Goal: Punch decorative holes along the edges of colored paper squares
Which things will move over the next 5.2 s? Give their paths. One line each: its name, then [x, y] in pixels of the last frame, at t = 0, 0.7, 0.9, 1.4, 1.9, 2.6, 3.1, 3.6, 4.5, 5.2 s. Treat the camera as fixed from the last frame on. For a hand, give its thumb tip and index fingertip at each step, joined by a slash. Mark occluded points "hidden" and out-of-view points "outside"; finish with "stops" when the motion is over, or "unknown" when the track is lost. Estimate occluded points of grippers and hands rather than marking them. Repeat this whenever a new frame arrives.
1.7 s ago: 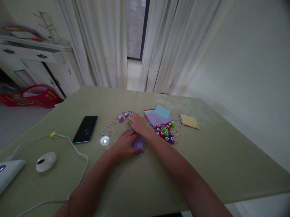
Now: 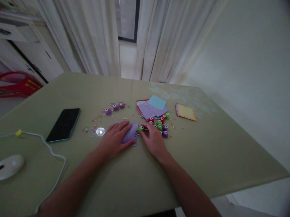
left hand: [134, 141]/[133, 125] [135, 140]/[133, 125] [135, 140]/[133, 125] [135, 142]/[133, 125] [135, 142]/[134, 126] [135, 143]/[133, 126] [134, 143]/[134, 126] [134, 143]/[134, 126] [131, 130]/[131, 120] [144, 114]/[143, 108]
right hand: [140, 131]/[139, 126] [140, 131]/[139, 126] [140, 131]/[139, 126] [140, 133]/[137, 127] [140, 133]/[138, 128] [141, 133]/[138, 128] [141, 133]/[138, 129] [141, 133]/[138, 129] [144, 126]/[142, 123] [155, 120]/[152, 119]

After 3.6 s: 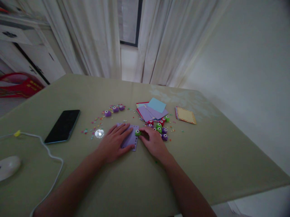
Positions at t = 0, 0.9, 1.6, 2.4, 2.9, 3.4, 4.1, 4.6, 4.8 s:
green craft punch: [138, 133] [148, 133] stops
left hand: [133, 145]/[133, 128] [130, 133]/[130, 122] [144, 116]/[143, 111] unknown
right hand: [140, 136]/[137, 131] [143, 129]/[141, 126] [155, 123]/[151, 122] unknown

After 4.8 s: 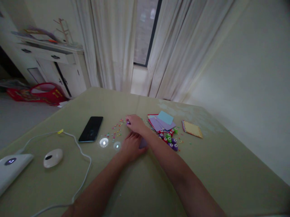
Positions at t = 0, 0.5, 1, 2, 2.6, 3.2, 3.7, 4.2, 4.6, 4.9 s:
purple paper square with punched edges: [139, 142] [140, 135] [145, 134] [148, 135] [147, 135] [147, 136] [147, 136] [147, 137] [149, 139] [152, 140]
purple craft punch: [129, 122] [156, 134] [156, 134] [156, 135] [154, 136] [153, 135] [153, 135] [153, 134] [152, 135] [157, 133]
left hand: [146, 146]/[145, 135] [142, 141]/[139, 128] [146, 138]/[143, 126] [148, 140]/[147, 131] [148, 140]/[148, 129] [147, 141]/[148, 131] [146, 141]/[148, 128] [143, 143]/[148, 129] [147, 145]/[149, 129] [145, 134]/[138, 123]
right hand: [129, 123]/[126, 122] [154, 136]/[155, 131] [154, 135]/[155, 130] [153, 136]/[155, 130] [151, 138]/[155, 134] [151, 137]/[154, 134] [151, 137]/[154, 133] [150, 136]/[153, 132] [149, 138]/[151, 133] [154, 137]/[156, 131]

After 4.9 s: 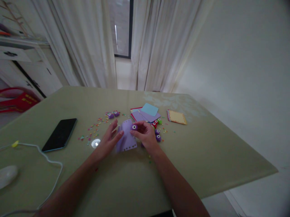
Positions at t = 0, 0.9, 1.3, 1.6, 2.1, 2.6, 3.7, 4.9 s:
purple paper square with punched edges: [126, 136] [115, 146] [115, 146] stops
purple craft punch: [134, 127] [125, 135] [128, 137] [128, 136] [127, 137] [127, 137] [127, 136] hidden
left hand: [122, 130]/[117, 119] [121, 137]/[119, 127] [121, 144]/[121, 136] [121, 149]/[123, 137] [121, 148]/[123, 137] [123, 149]/[124, 135] [123, 149]/[125, 136] [132, 118]/[131, 115]
right hand: [130, 132]/[134, 125] [127, 138]/[125, 133] [128, 140]/[126, 135] [128, 137]/[126, 134] [129, 138]/[126, 135] [129, 138]/[125, 134] [129, 140]/[127, 135] [141, 124]/[139, 126]

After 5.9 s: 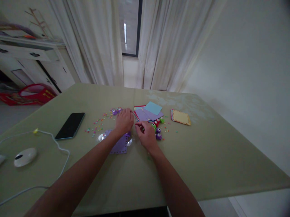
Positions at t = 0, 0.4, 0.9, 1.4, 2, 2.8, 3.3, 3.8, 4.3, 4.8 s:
left hand: [130, 113]/[132, 113] [125, 138]/[124, 131] [125, 144]/[126, 132] [125, 143]/[126, 132] [125, 143]/[127, 133] [125, 143]/[126, 133] [126, 134]/[128, 133] [126, 134]/[128, 134] [126, 135]/[127, 135] [121, 138]/[120, 129]
right hand: [136, 125]/[135, 126] [128, 134]/[127, 131] [128, 135]/[126, 133] [129, 135]/[125, 134] [130, 135]/[125, 133] [131, 134]/[125, 134] [132, 134]/[127, 134] [130, 134]/[126, 134] [129, 134]/[126, 134] [128, 132]/[128, 130]

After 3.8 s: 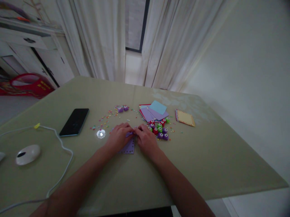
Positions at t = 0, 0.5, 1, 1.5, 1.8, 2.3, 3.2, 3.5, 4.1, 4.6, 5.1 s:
purple paper square with punched edges: [125, 142] [126, 141] [121, 140] [118, 142] [115, 143] [122, 141] [131, 146] [132, 146] [130, 147] [124, 146] [124, 145]
purple craft punch: [133, 132] [134, 131] [136, 131] hidden hidden hidden [151, 137] stops
purple craft punch: [121, 110] [121, 110] [121, 110] [121, 110] [119, 111] [142, 134] [143, 129] [143, 129] [140, 131] [136, 134] [137, 133]
left hand: [133, 133]/[134, 133] [132, 134]/[134, 134] [128, 137]/[127, 127] [127, 138]/[125, 131] [124, 138]/[123, 130] [129, 134]/[128, 131] [138, 138]/[135, 138] [138, 137]/[135, 137] [138, 139]/[135, 139] [133, 140]/[132, 135] [132, 144]/[131, 135]
right hand: [138, 133]/[133, 133] [137, 133]/[133, 133] [135, 131]/[135, 129] [130, 119]/[127, 115] [121, 110]/[118, 110] [142, 135]/[140, 129] [144, 132]/[142, 126] [145, 131]/[142, 126] [143, 134]/[138, 129] [139, 136]/[134, 132] [139, 136]/[136, 131]

